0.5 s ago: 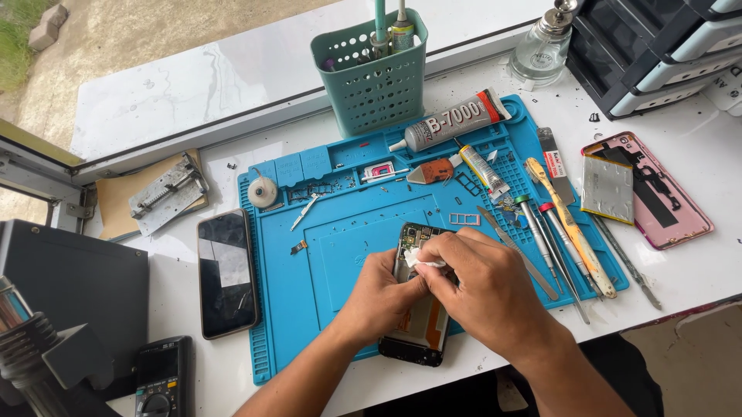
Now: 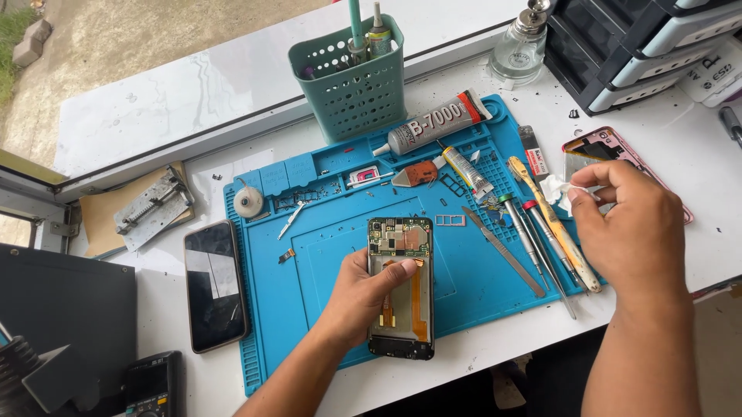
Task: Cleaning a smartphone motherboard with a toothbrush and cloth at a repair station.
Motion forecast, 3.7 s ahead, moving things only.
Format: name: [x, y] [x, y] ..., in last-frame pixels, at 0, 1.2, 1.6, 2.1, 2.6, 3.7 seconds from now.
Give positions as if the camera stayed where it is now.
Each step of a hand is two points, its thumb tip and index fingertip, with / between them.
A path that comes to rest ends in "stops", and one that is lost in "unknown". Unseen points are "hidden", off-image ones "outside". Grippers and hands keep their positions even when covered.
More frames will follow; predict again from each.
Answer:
opened smartphone with exposed motherboard: [401, 287] [401, 287] [396, 274] [378, 253] [393, 264] [388, 261]
crumpled white cloth: [559, 191] [570, 210] stops
left hand: [410, 260]/[413, 251] [374, 258]/[392, 260] [364, 249]/[388, 245] [346, 242]/[385, 245] [358, 241]/[406, 266] [357, 236]/[410, 235]
right hand: [579, 193]/[576, 187] [450, 278]/[446, 263] [434, 280]/[431, 259] [385, 290]/[374, 253] [391, 303]/[376, 250] [391, 282]/[401, 276]

